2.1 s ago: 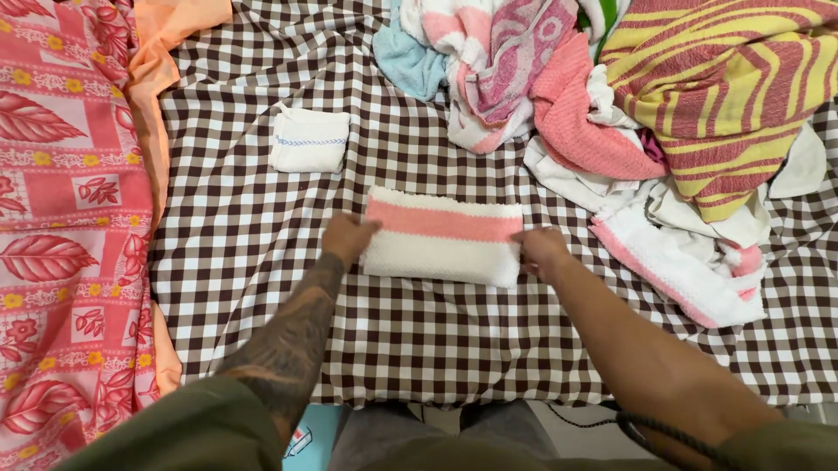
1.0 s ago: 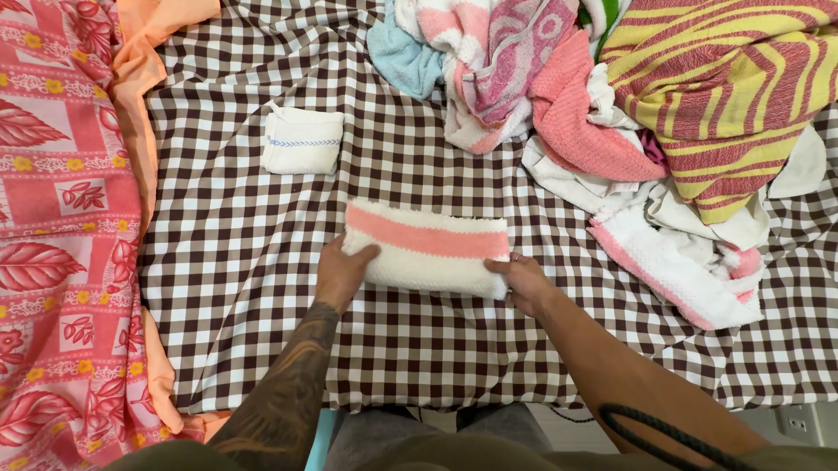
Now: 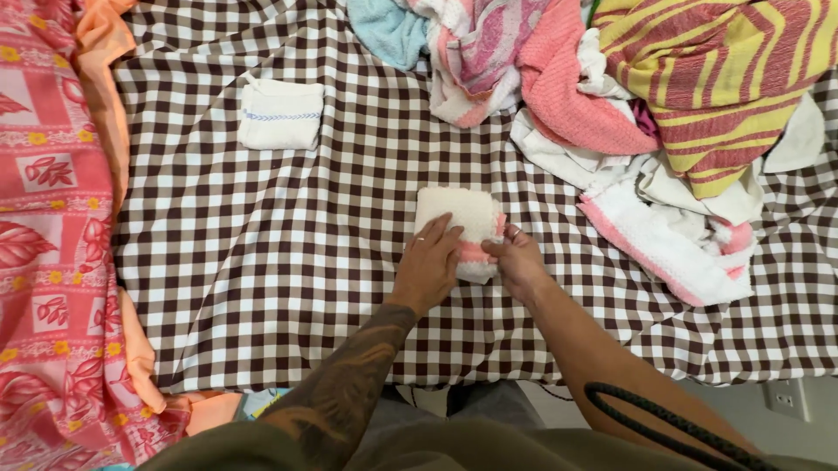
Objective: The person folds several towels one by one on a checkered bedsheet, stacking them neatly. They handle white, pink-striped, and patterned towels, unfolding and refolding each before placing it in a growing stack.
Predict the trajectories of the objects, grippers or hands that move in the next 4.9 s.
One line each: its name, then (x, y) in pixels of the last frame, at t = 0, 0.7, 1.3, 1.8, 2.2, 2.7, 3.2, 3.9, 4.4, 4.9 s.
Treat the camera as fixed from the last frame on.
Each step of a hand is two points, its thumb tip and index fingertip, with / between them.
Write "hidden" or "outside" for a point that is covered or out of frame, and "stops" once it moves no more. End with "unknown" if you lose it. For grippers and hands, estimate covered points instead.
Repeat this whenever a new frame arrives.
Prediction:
white towel with pink stripes: (460, 232) (456, 243) (401, 235) (279, 188) (282, 207) stops
white towel with pink stripes: (664, 250) (664, 250) (664, 250) (664, 250) (664, 250) (641, 264) (530, 286) (486, 262) (486, 248) (659, 340)
left hand: (458, 255)/(460, 225) (444, 280)/(442, 217) (377, 237)/(375, 221) (267, 199)/(229, 165) (369, 225)/(359, 204) (459, 275)/(449, 272) (424, 262)/(418, 261) (337, 280)/(326, 273) (373, 170)/(365, 154) (330, 296)/(314, 266)
right hand: (483, 242)/(486, 226) (454, 269)/(467, 225) (417, 226)/(412, 230) (299, 198)/(315, 185) (539, 212)/(528, 214) (561, 255)/(555, 254) (587, 270)/(619, 254) (617, 246)/(623, 244) (622, 222)/(623, 205) (815, 295)/(834, 273)

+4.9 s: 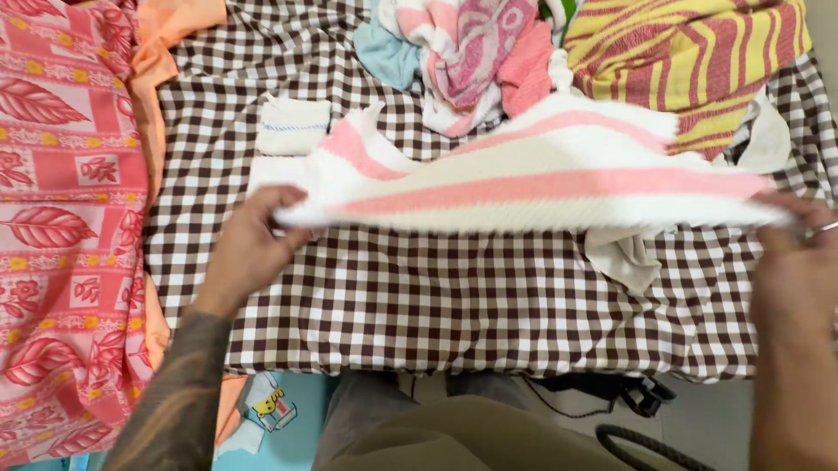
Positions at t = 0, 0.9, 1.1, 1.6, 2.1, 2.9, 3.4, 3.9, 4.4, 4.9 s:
white towel with pink stripes: (524, 177) (463, 243) (407, 244) (365, 248) (383, 239) (461, 208) (445, 255) (439, 233) (435, 207) (431, 179)
left hand: (314, 230)/(302, 204) (327, 287)/(315, 284) (330, 297)/(332, 281) (321, 278)/(323, 291) (324, 234)/(332, 233) (359, 227)/(363, 222) (382, 306)/(376, 310) (364, 248)/(374, 247) (376, 201)/(359, 203) (427, 230)/(420, 195)
right hand: (756, 235)/(768, 211) (579, 266)/(596, 258) (435, 253)/(441, 240) (449, 297)/(467, 276) (536, 239)/(541, 235) (597, 232)/(605, 224) (518, 312)/(523, 322) (536, 250)/(527, 250) (519, 207)/(519, 210) (477, 227)/(484, 197)

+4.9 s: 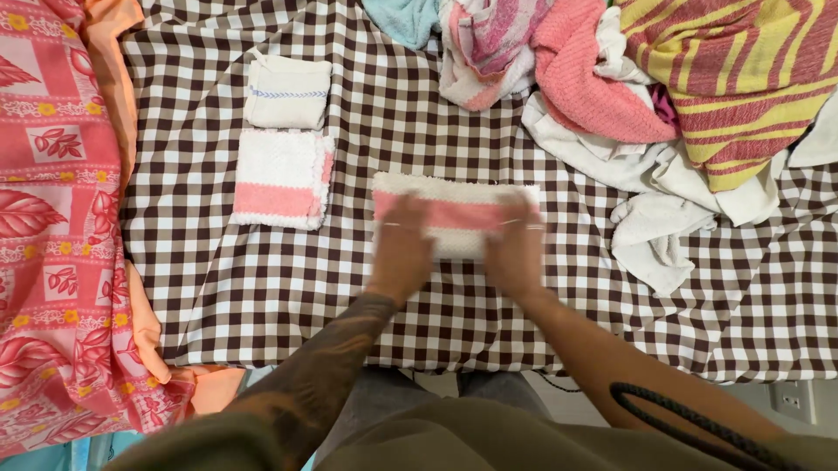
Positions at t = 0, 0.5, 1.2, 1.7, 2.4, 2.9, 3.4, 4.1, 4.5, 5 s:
white towel with pink stripes: (457, 217) (448, 221) (460, 221) (416, 210) (395, 201) (396, 215) (356, 212) (186, 161) (217, 163) (218, 156)
left hand: (436, 238)/(428, 198) (395, 237)/(353, 229) (457, 291)/(444, 230) (419, 214)/(420, 214) (392, 212)/(389, 187) (385, 229)/(352, 223) (355, 225)/(359, 212) (219, 202)/(225, 180) (234, 194)/(217, 177) (238, 171)/(232, 132)
right hand: (492, 233)/(502, 199) (527, 238)/(545, 245) (522, 230)/(525, 230) (409, 255)/(424, 211) (404, 240)/(407, 195) (431, 214)/(451, 207) (408, 247)/(395, 231) (260, 144)/(271, 118) (273, 163)/(309, 121) (268, 201)/(252, 146)

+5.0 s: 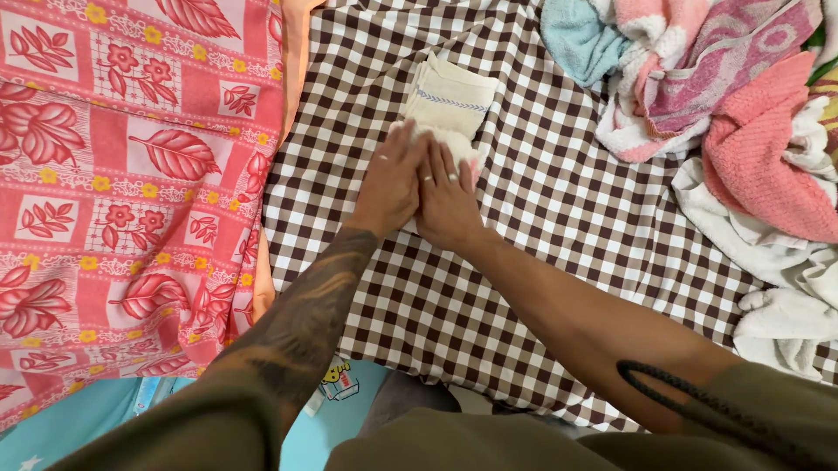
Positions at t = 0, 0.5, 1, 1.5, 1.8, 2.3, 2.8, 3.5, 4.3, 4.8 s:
white towel with pink stripes: (439, 164) (447, 186) (447, 204) stops
cream cloth with star print: (812, 137) (812, 137) (782, 123) outside (813, 415) outside outside (643, 261) (576, 306) (605, 276)
left hand: (411, 171)/(422, 133) (428, 186)/(413, 137) (575, 301)/(567, 295) (795, 266)/(761, 193) outside outside outside (700, 133)/(712, 114) (528, 350)/(511, 326) (562, 255)/(554, 262)
right hand: (419, 204)/(425, 149) (440, 222)/(479, 167) (762, 155)/(822, 141) outside outside outside outside outside (616, 365)/(623, 365) (690, 292)/(681, 286)

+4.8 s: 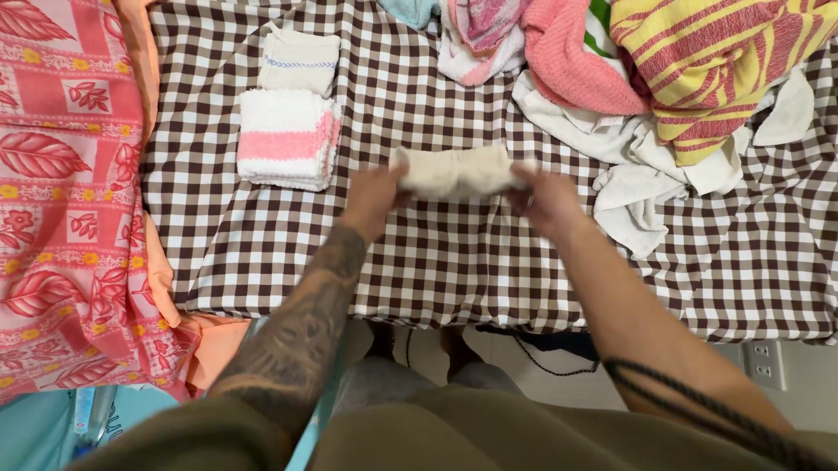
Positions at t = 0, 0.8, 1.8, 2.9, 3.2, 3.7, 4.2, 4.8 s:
cream cloth with star print: (454, 174) (440, 181) (439, 214) (440, 233) (442, 197) (431, 186) (428, 176) (432, 176)
left hand: (402, 161)/(406, 172) (446, 189)/(441, 145) (385, 241)/(368, 238) (379, 284)/(376, 270) (375, 178)/(382, 192) (420, 198)/(403, 170) (411, 176)/(410, 146) (408, 202)/(373, 161)
right hand: (516, 162)/(515, 164) (446, 188)/(453, 142) (485, 243)/(496, 255) (500, 280)/(502, 284) (512, 185)/(507, 187) (448, 200)/(454, 163) (447, 168)/(449, 146) (459, 200)/(465, 163)

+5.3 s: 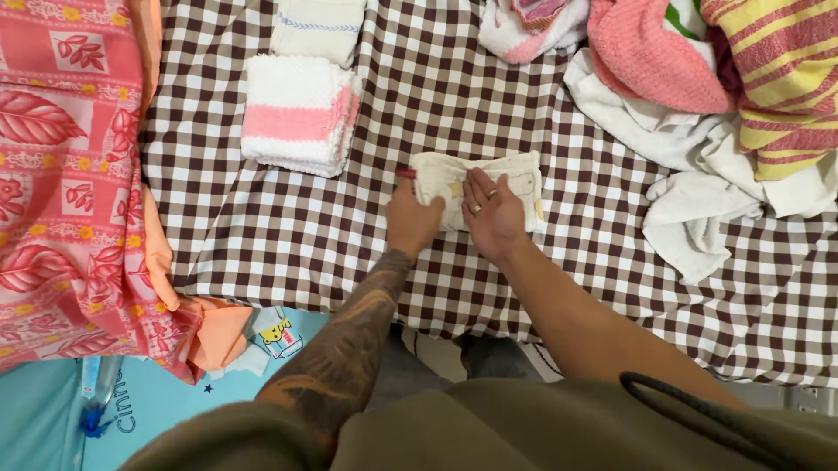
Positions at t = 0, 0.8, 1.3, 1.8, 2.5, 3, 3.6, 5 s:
cream cloth with star print: (474, 191) (492, 181) (497, 192) (337, 61) (329, 24) (285, 37) stops
small white towel: (690, 222) (690, 222) (690, 222) (690, 222) (690, 222) (675, 202) (523, 220) (596, 114)
left hand: (445, 197)/(432, 179) (488, 214)/(484, 157) (490, 185)/(478, 177) (279, 41)/(287, 51) (319, 6)/outside (435, 168)/(428, 142) (494, 217)/(486, 197) (369, 125)/(393, 110)
right hand: (506, 171)/(471, 169) (475, 196)/(483, 163) (495, 190)/(501, 186) (341, 33)/(341, 29) (337, 5)/(349, 17) (626, 208)/(683, 221) (572, 228)/(547, 191) (781, 117)/(753, 86)

